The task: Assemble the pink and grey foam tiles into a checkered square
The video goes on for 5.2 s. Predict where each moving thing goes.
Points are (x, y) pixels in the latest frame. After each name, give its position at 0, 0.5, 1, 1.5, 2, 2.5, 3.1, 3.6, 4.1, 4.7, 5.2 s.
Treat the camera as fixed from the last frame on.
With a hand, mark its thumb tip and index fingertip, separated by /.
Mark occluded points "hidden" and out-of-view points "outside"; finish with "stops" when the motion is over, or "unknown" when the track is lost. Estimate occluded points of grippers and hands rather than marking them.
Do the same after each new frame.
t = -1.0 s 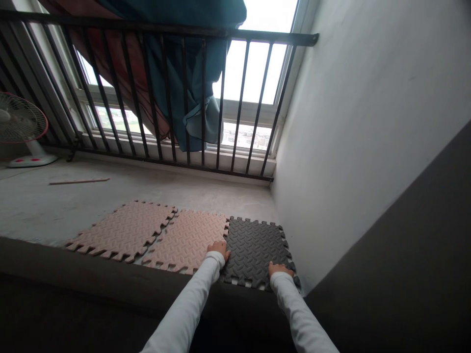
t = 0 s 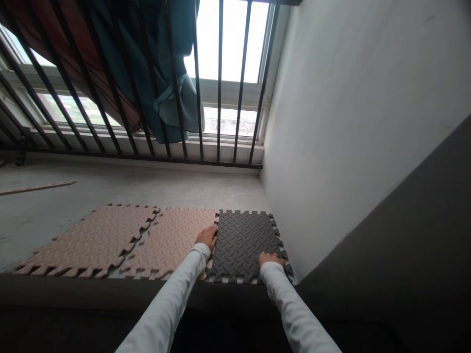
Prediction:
pink foam tile: (94, 239) (94, 239) (94, 239) (95, 238) (101, 233) (236, 225) (241, 208) (243, 199) stops
left hand: (215, 238)/(219, 228) (221, 228)/(219, 223) (227, 222)/(224, 214) (123, 254)/(121, 251) (141, 231)/(142, 233) (230, 251)/(224, 233) (209, 264)/(195, 247) stops
right hand: (267, 257)/(262, 256) (265, 257)/(261, 258) (267, 257)/(261, 259) (265, 254)/(263, 258) (263, 273)/(262, 256) (267, 272)/(270, 256) unknown

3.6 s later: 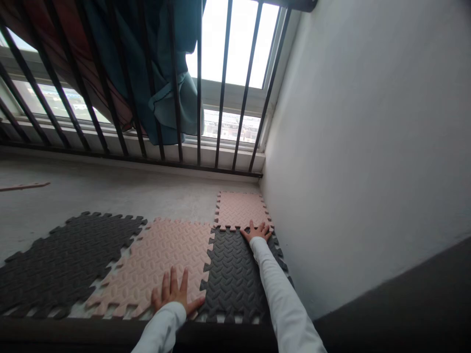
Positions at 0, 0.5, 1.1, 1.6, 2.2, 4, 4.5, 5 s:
grey foam tile: (70, 262) (70, 262) (70, 262) (70, 262) (70, 262) (95, 231) (185, 203) (188, 204)
right hand: (240, 228)/(253, 221) (239, 226)/(251, 219) (227, 231)/(236, 222) (216, 229)/(224, 225) (214, 231)/(219, 226) (240, 246)/(243, 226) (241, 250)/(244, 226) (240, 251)/(244, 226)

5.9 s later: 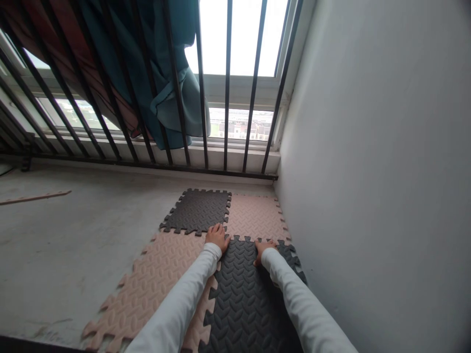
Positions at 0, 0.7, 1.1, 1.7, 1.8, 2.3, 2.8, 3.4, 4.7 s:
pink foam tile: (167, 283) (167, 283) (167, 283) (167, 283) (167, 283) (167, 283) (167, 283) (167, 283) (144, 307)
left hand: (230, 237)/(226, 229) (191, 231)/(184, 224) (183, 245)/(174, 233) (184, 246)/(175, 234) (184, 246)/(176, 233) (184, 245)/(175, 232) (184, 246)/(175, 233) (184, 246)/(176, 233) outside/(193, 325)
right hand: (255, 269)/(257, 239) (255, 268)/(257, 239) (253, 262)/(254, 240) (214, 210)/(225, 203) (217, 208)/(226, 200) (221, 202)/(228, 196) (219, 203)/(229, 196) unknown

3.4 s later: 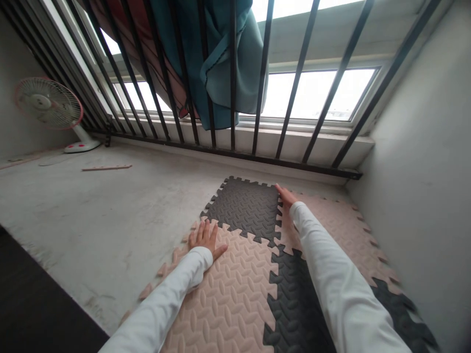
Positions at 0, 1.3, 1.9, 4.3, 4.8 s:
grey foam tile: (309, 304) outside outside outside outside
pink foam tile: (224, 289) (188, 326) (185, 342) hidden hidden
grey foam tile: (245, 208) (245, 208) (245, 208) (113, 332) (122, 341)
left hand: (224, 244)/(215, 224) outside outside unknown

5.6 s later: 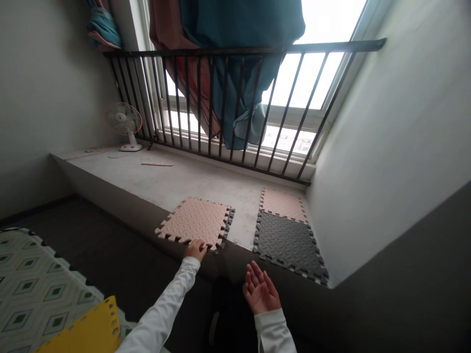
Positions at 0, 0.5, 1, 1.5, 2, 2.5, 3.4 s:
pink foam tile: (195, 222) (198, 222) (201, 221) (201, 218) (194, 203) (198, 201) (200, 199)
left hand: (205, 244)/(206, 244) (206, 247)/(207, 247) (209, 249)/(207, 245) (207, 242)/(205, 238) (193, 220)/(191, 217) (200, 217)/(199, 216) (218, 211)/(218, 208)
right hand: (263, 270)/(253, 260) (260, 278)/(250, 268) (261, 278)/(251, 269) (264, 281)/(255, 271) (270, 270)/(266, 263) (298, 256)/(307, 247) (295, 254)/(306, 246)

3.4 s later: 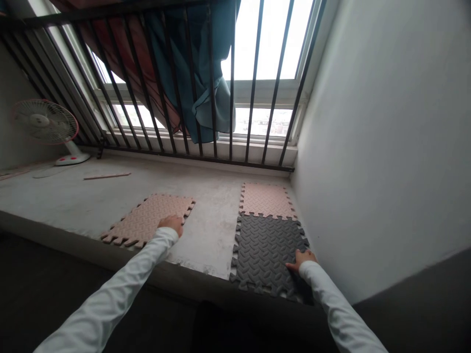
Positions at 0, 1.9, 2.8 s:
pink foam tile: (266, 200) (149, 224) (152, 219)
left hand: (181, 229)/(183, 224) (169, 249)/(164, 247) (155, 243)/(156, 244)
right hand: (286, 265)/(298, 250) (287, 263)/(291, 257) (286, 262)/(295, 253)

